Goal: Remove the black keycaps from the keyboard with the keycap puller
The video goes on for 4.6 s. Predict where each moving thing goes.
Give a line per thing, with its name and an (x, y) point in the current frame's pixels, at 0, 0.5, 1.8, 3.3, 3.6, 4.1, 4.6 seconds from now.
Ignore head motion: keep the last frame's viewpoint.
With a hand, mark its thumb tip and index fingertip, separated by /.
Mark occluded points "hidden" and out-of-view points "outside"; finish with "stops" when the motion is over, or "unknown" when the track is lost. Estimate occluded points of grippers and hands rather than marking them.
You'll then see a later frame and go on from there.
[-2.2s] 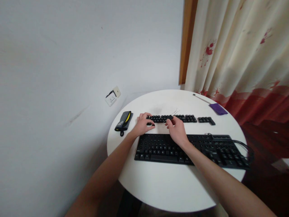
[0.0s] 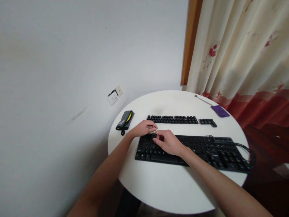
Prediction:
wire keycap puller with black handle: (154, 136) (154, 143) (171, 121) (172, 121) (172, 120) (172, 116) (161, 134)
black keycap: hidden hidden (164, 127) (154, 123) stops
left hand: (157, 129)/(158, 129) (157, 130)/(157, 131) (163, 130)/(164, 127) (158, 125)/(157, 119) (157, 125)/(156, 117) (147, 114)/(148, 112) (158, 137)/(158, 138)
right hand: (155, 139)/(159, 144) (155, 147)/(161, 150) (166, 122)/(165, 124) (168, 120)/(167, 124) (168, 120)/(166, 123) (170, 118)/(173, 125) (160, 137)/(162, 143)

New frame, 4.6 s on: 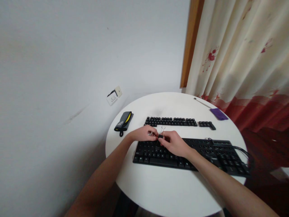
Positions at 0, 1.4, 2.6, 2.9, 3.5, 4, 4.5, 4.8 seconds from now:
wire keycap puller with black handle: (161, 136) (171, 125) (181, 122) (181, 122) (180, 122) (179, 122) (164, 134) (162, 144)
black keycap: hidden (165, 132) (170, 126) (159, 125) (157, 124) (157, 124) (159, 123) hidden
left hand: (157, 139)/(157, 140) (164, 136)/(166, 133) (169, 127)/(170, 125) (161, 127)/(161, 126) (159, 127)/(161, 121) (158, 127)/(162, 119) (161, 137)/(162, 138) (164, 137)/(164, 138)
right hand: (160, 139)/(161, 145) (168, 126)/(169, 131) (178, 120)/(176, 125) (178, 120)/(177, 125) (177, 120)/(176, 126) (176, 121)/(175, 127) (163, 137)/(164, 141) (162, 146)/(169, 152)

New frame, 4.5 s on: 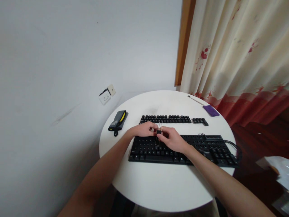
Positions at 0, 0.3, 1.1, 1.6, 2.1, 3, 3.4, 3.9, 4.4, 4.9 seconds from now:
wire keycap puller with black handle: (159, 132) (157, 142) (167, 124) (173, 121) (172, 121) (175, 119) (175, 119) (174, 121) (167, 125) (161, 133)
black keycap: hidden hidden (161, 130) (164, 127) (164, 128) (156, 125) (156, 124) (154, 123) (154, 123) hidden
left hand: (156, 135)/(157, 136) (159, 135)/(159, 136) (162, 135)/(162, 133) (165, 129)/(167, 126) (165, 130)/(167, 129) (159, 128)/(160, 126) (158, 127)/(158, 120) (157, 126)/(157, 116) (156, 126)/(157, 117) (162, 126)/(163, 125)
right hand: (158, 135)/(160, 139) (157, 144)/(164, 149) (165, 125)/(165, 127) (169, 121)/(169, 122) (169, 121)/(169, 124) (172, 119)/(171, 123) (172, 119)/(171, 124) (170, 120)/(170, 124) (165, 126)/(166, 133) (160, 136)/(167, 140)

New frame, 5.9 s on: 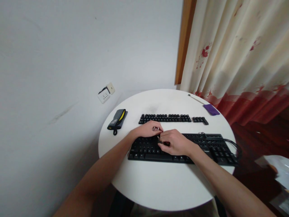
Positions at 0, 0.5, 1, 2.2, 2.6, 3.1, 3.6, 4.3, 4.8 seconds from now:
wire keycap puller with black handle: (161, 142) (163, 129) (170, 121) (174, 119) (177, 118) (176, 118) (176, 119) (171, 120) (162, 134)
black keycap: hidden (161, 144) (164, 127) (166, 128) (160, 125) (159, 124) (157, 123) (157, 122) (159, 123)
left hand: (161, 133)/(163, 134) (161, 134)/(160, 134) (164, 131)/(165, 128) (167, 130)/(168, 127) (161, 127)/(161, 125) (160, 126)/(160, 119) (160, 125)/(158, 115) (159, 123)/(160, 116) (160, 141)/(160, 140)
right hand: (161, 144)/(168, 147) (162, 132)/(164, 140) (167, 122)/(168, 128) (171, 119)/(170, 125) (175, 117)/(172, 123) (174, 118)/(171, 123) (173, 118)/(171, 123) (168, 121)/(167, 123) (161, 136)/(164, 143)

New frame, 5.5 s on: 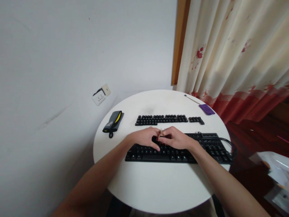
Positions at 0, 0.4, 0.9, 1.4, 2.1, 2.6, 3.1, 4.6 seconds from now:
wire keycap puller with black handle: (160, 136) (162, 138) (162, 135) (163, 127) (171, 120) (173, 118) (178, 117) (173, 118)
black keycap: hidden hidden hidden (161, 140) (165, 129) (163, 125) (160, 124) (158, 122)
left hand: (160, 152)/(161, 145) (161, 152)/(162, 144) (162, 152)/(163, 145) (163, 142)/(164, 139) (164, 131)/(166, 129) (163, 126)/(164, 124) (163, 128)/(163, 126) (159, 125)/(160, 117)
right hand: (159, 140)/(161, 146) (160, 142)/(165, 147) (161, 138)/(163, 144) (161, 127)/(164, 135) (168, 119)/(169, 125) (171, 117)/(170, 125) (175, 115)/(174, 121) (171, 118)/(170, 124)

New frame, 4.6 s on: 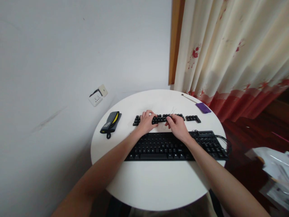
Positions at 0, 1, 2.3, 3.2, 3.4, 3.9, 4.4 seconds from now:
wire keycap puller with black handle: (169, 118) (162, 139) (164, 135) (171, 118) (170, 117) (171, 116) (177, 113)
black keycap: hidden hidden (163, 146) (164, 126) (165, 126) (165, 125) (159, 125)
left hand: (157, 125)/(157, 117) (162, 151)/(163, 144) (164, 151)/(167, 145) (164, 129)/(167, 125) (165, 128)/(168, 126) (165, 126)/(166, 124) (161, 128)/(161, 126)
right hand: (167, 117)/(167, 123) (163, 143)/(168, 146) (162, 139)/(164, 142) (167, 117)/(168, 120) (167, 118)/(168, 121) (169, 116)/(169, 121) (175, 113)/(173, 118)

